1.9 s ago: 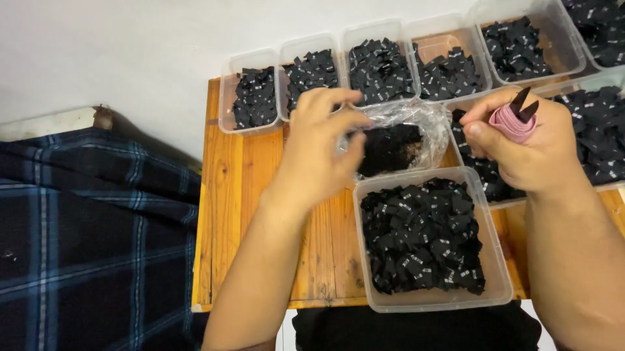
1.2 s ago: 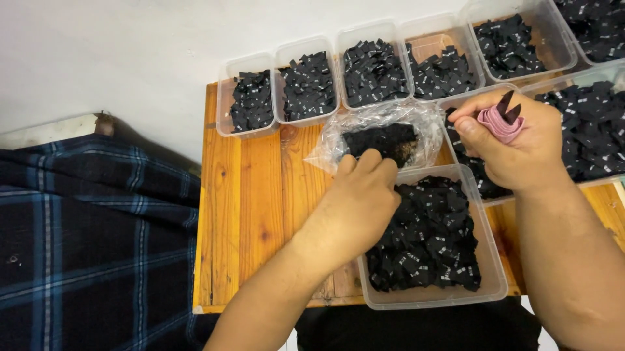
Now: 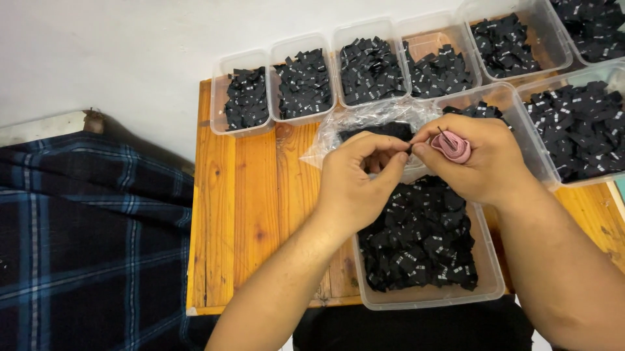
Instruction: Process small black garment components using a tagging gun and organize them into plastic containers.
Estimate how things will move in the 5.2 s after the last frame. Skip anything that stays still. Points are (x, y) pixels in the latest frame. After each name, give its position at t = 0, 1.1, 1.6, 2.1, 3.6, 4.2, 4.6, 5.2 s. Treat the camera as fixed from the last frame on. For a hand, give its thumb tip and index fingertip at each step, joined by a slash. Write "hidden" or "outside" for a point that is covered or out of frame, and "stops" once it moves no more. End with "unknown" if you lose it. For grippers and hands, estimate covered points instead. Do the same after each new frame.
pink-handled thread snips: (451, 145) (417, 145) (418, 146) (418, 145) (439, 135) (433, 141) (415, 149) (414, 149)
small black fabric label: (409, 149) (395, 140) (395, 141) (395, 141) (383, 137) (387, 135) (392, 142) (395, 145)
left hand: (404, 155)/(409, 149) (388, 143)/(392, 139) (389, 144)/(394, 140) (389, 145)/(393, 141) (384, 146)/(379, 140) (384, 145)/(386, 131) (388, 149)/(389, 143) (394, 152)/(393, 145)
right hand: (414, 148)/(417, 145) (418, 152)/(423, 157) (416, 152)/(420, 156) (415, 150)/(419, 156) (430, 142)/(421, 113) (429, 148)/(423, 140) (417, 160)/(414, 150) (416, 159)/(415, 153)

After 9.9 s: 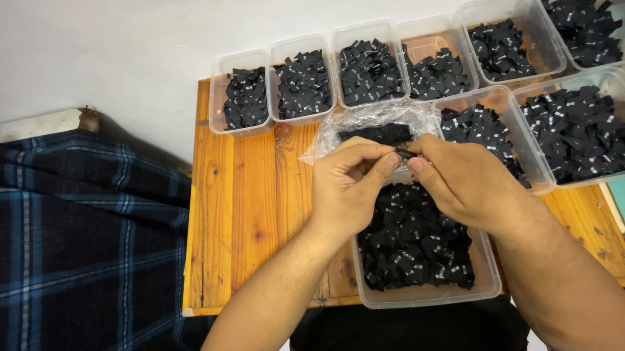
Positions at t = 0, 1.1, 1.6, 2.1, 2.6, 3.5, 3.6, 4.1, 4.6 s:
pink-handled thread snips: (410, 154) (436, 144) (437, 141) (440, 138) (442, 141) (442, 140) (441, 140) (446, 138) (472, 130)
small black fabric label: (398, 151) (369, 132) (295, 109) hidden hidden hidden hidden hidden hidden
left hand: (396, 158)/(395, 156) (368, 139)/(371, 124) (287, 112)/(292, 94) (289, 113)/(292, 84) (398, 198)/(399, 201) (391, 196)/(384, 211) (394, 197)/(388, 213) (406, 193)/(417, 175) (397, 173)/(398, 139)
right hand: (415, 164)/(415, 160) (421, 153)/(432, 126) (428, 149)/(411, 116) (429, 144)/(422, 99) (427, 147)/(421, 109) (428, 148)/(423, 109) (428, 148)/(423, 108) (431, 145)/(425, 107) (444, 132)/(447, 113)

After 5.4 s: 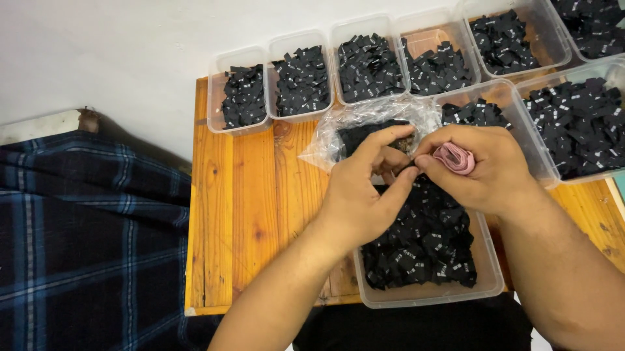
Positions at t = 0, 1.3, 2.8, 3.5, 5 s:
pink-handled thread snips: (454, 158) (415, 150) (411, 150) (437, 139) (448, 161)
small black fabric label: (412, 163) (399, 143) (399, 144) (385, 135) (402, 163)
left hand: (414, 173)/(410, 129) (393, 149)/(398, 145) (393, 150)/(394, 147) (382, 143)/(382, 135) (401, 171)/(398, 127)
right hand: (419, 156)/(421, 158) (417, 159)/(411, 156) (413, 157)/(423, 168) (424, 145)/(425, 118) (409, 166)/(407, 159)

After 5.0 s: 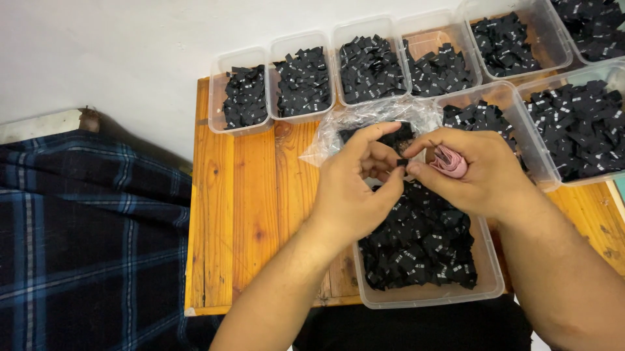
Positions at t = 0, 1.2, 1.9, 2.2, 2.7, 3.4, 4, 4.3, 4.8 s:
pink-handled thread snips: (448, 162) (415, 150) (410, 152) (409, 153) (426, 138) (441, 133) stops
small black fabric label: (402, 163) (393, 145) (398, 150) (399, 151) (392, 141) (289, 100) hidden hidden hidden
left hand: (402, 171)/(399, 127) (387, 152)/(390, 144) (397, 157)/(397, 155) (397, 157)/(397, 156) (385, 148)/(393, 139) (284, 109)/(287, 89) (326, 106)/(317, 77) (398, 194)/(408, 190) (377, 206)/(396, 215)
right hand: (410, 166)/(408, 159) (418, 159)/(425, 170) (416, 162)/(422, 171) (415, 163)/(420, 173) (429, 145)/(428, 145) (425, 143)/(423, 112) (427, 142)/(428, 90) stops

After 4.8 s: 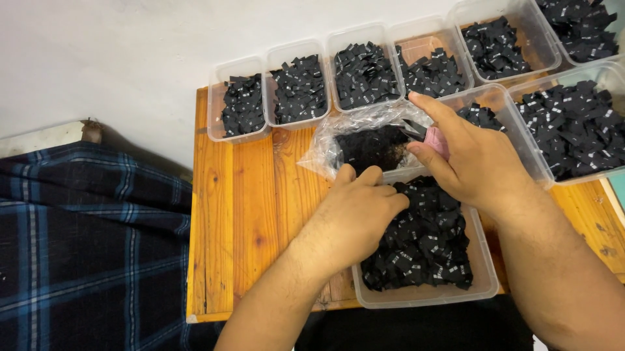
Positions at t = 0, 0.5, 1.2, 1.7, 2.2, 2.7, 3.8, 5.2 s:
pink-handled thread snips: (432, 137) (433, 138) (432, 139) (432, 141) (440, 143) (442, 166) (450, 155) (447, 152)
small black fabric label: hidden hidden hidden hidden hidden (394, 174) (345, 151) hidden
left hand: (371, 209)/(389, 218) (361, 206)/(389, 210) (357, 209)/(376, 213) (388, 209)/(383, 218) (389, 184)/(387, 185) (396, 185)/(383, 158) (342, 154)/(361, 126) (382, 180)/(394, 178)
right hand: (415, 146)/(417, 96) (416, 147)/(418, 94) (415, 147)/(417, 96) (414, 148)/(417, 98) (421, 150)/(418, 103) (412, 174)/(409, 165) (418, 158)/(415, 150) (417, 154)/(416, 145)

